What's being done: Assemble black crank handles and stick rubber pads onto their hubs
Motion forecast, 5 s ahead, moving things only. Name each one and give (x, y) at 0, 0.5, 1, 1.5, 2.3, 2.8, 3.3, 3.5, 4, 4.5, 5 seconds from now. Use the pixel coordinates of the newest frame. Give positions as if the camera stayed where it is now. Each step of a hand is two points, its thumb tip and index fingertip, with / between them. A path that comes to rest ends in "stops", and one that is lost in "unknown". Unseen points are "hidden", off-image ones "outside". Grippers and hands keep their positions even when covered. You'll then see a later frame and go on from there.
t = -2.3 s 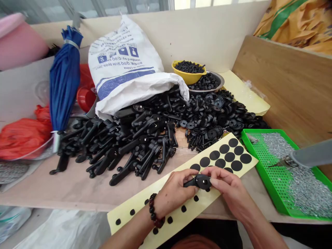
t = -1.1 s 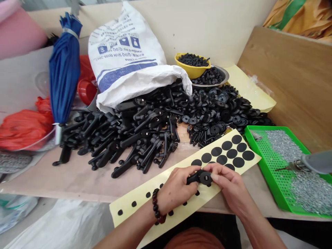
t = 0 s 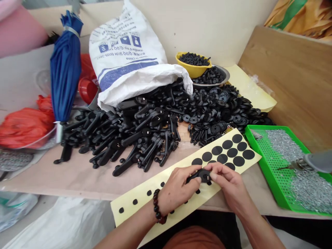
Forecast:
black crank handle: (199, 176) (199, 177) (192, 180) (190, 184) hidden hidden hidden hidden hidden hidden hidden
black crank handle: hidden hidden hidden hidden hidden hidden hidden hidden (155, 138) (190, 170) (193, 172)
round black rubber pad: (205, 175) (204, 175) (197, 179) (192, 183) hidden hidden hidden hidden hidden hidden hidden
round black rubber pad: (197, 163) (197, 163) (197, 163) (197, 163) (197, 163) (197, 166) (197, 173) (198, 175) (202, 169) (205, 172) (201, 172)
left hand: (199, 179)/(206, 172) (200, 178)/(205, 176) (199, 183)/(203, 175) (196, 185)/(200, 173) (196, 183)/(196, 173) (197, 181)/(196, 171) (183, 177)/(186, 173) (156, 152)/(160, 142) (156, 141)/(155, 131) (192, 178)/(198, 158) (191, 182)/(202, 170)
right hand: (211, 173)/(214, 178) (210, 173)/(212, 179) (205, 182)/(205, 187) (197, 182)/(186, 176) (201, 167)/(198, 162) (203, 165)/(201, 166) (203, 175)/(202, 177) (205, 175)/(206, 179) (210, 167)/(211, 174) (213, 171)/(214, 179) (209, 172)/(210, 178)

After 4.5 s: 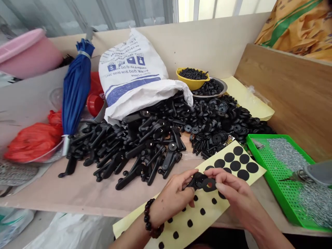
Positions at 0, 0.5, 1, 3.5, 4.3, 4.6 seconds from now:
yellow pad backing sheet: (190, 203) (190, 203) (190, 203) (195, 206) (188, 207) (189, 209)
left hand: (196, 191)/(201, 170) (195, 196)/(206, 182) (196, 195)/(206, 191) (213, 214)/(207, 203) (217, 205)/(213, 189) (208, 203)/(207, 192)
right hand: (217, 183)/(219, 192) (213, 184)/(215, 191) (210, 185)/(213, 193) (215, 188)/(218, 184) (219, 184)/(218, 189) (219, 190)/(221, 197)

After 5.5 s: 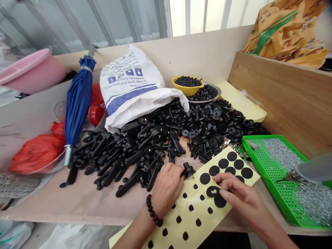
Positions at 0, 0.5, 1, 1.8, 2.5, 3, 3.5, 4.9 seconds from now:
black crank handle: (186, 171) (195, 181) (199, 188) (199, 189) (200, 192) (197, 195) hidden hidden
round black rubber pad: (213, 192) (213, 188) (208, 188) (207, 189) (206, 192) (202, 194) hidden hidden
left hand: (181, 174)/(185, 175) (193, 186)/(201, 171) (195, 197)/(208, 179) (199, 195)/(208, 190) (205, 192)/(205, 190) (200, 194)/(201, 191) unknown
right hand: (221, 189)/(224, 197) (218, 186)/(222, 193) (215, 187)/(219, 194) (214, 188)/(218, 195) (212, 192)/(216, 199) (210, 188)/(201, 185) (222, 201)/(218, 195) (230, 210)/(231, 216)

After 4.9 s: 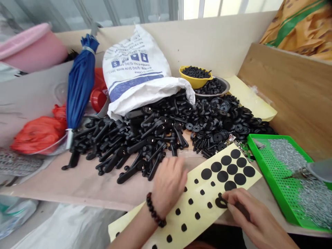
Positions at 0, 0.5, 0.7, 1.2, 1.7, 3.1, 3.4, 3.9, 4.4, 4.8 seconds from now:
black crank handle: (174, 150) (182, 159) (202, 179) (206, 188) (204, 191) (205, 190) (205, 189) (207, 191) (204, 195) (151, 222)
round black rubber pad: (222, 201) (226, 195) (221, 188) (216, 188) (214, 189) (212, 191) (212, 190) (213, 191) (209, 195) (156, 222)
left hand: (188, 170)/(187, 161) (182, 166)/(185, 153) (202, 188)/(204, 173) (206, 196)/(211, 182) (202, 193)/(211, 183) (210, 189)/(210, 184) (209, 190)/(209, 184) (215, 190)/(210, 188) (211, 194)/(209, 190) (160, 218)/(160, 216)
right hand: (230, 205)/(230, 211) (234, 193)/(236, 203) (228, 186)/(231, 195) (223, 188)/(226, 196) (221, 188)/(225, 196) (219, 189)/(223, 197) (219, 189)/(221, 197) (221, 191)/(220, 198) (219, 193)/(209, 183) (196, 213)/(185, 198)

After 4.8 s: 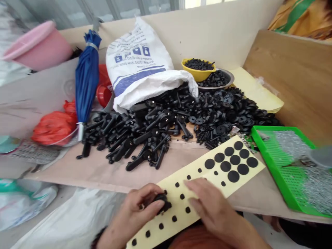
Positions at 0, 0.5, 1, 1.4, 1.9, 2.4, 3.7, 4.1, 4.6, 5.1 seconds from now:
black crank handle: hidden hidden hidden hidden hidden (162, 147) (190, 156) (200, 171) (202, 173) (202, 174)
round black rubber pad: (210, 164) (210, 164) (210, 164) (209, 168) (209, 171) (210, 178) (214, 172) (212, 175) (209, 174) (209, 174)
left hand: (165, 199)/(165, 198) (172, 204)/(176, 197) (214, 190)/(211, 173) (215, 190)/(211, 173) (199, 181)/(201, 172) (163, 155)/(163, 153) (187, 162)/(198, 151) (198, 178)/(209, 168) (197, 182)/(209, 170) (201, 180)/(209, 170)
right hand: (198, 194)/(188, 182) (214, 168)/(214, 163) (217, 169)/(213, 170) (216, 167)/(214, 170) (215, 174)/(214, 179) (218, 177)/(219, 183) (222, 170)/(224, 176) (219, 172)/(222, 179) (216, 172)/(219, 178) (216, 172)/(219, 179)

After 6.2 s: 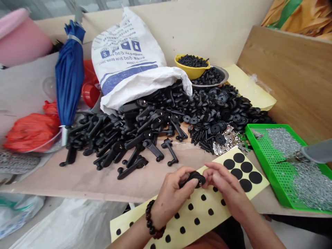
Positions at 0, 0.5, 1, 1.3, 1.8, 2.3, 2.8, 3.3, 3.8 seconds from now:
black crank handle: (192, 180) (118, 220) hidden hidden hidden hidden hidden hidden hidden
round black rubber pad: (197, 178) (126, 218) hidden hidden hidden hidden hidden hidden hidden
left hand: (198, 180)/(200, 175) (130, 221)/(137, 217) (202, 207)/(202, 195) (217, 191)/(215, 176) (213, 191)/(214, 175) (232, 186)/(226, 170) (227, 187)/(222, 174) (227, 184)/(224, 173) (229, 185)/(222, 177)
right hand: (213, 174)/(205, 166) (218, 183)/(213, 178) (222, 176)/(222, 171) (228, 173)/(222, 168) (241, 174)/(235, 171) (235, 168)/(229, 166) (233, 170)/(227, 169) (232, 168)/(227, 169) (230, 169)/(230, 175)

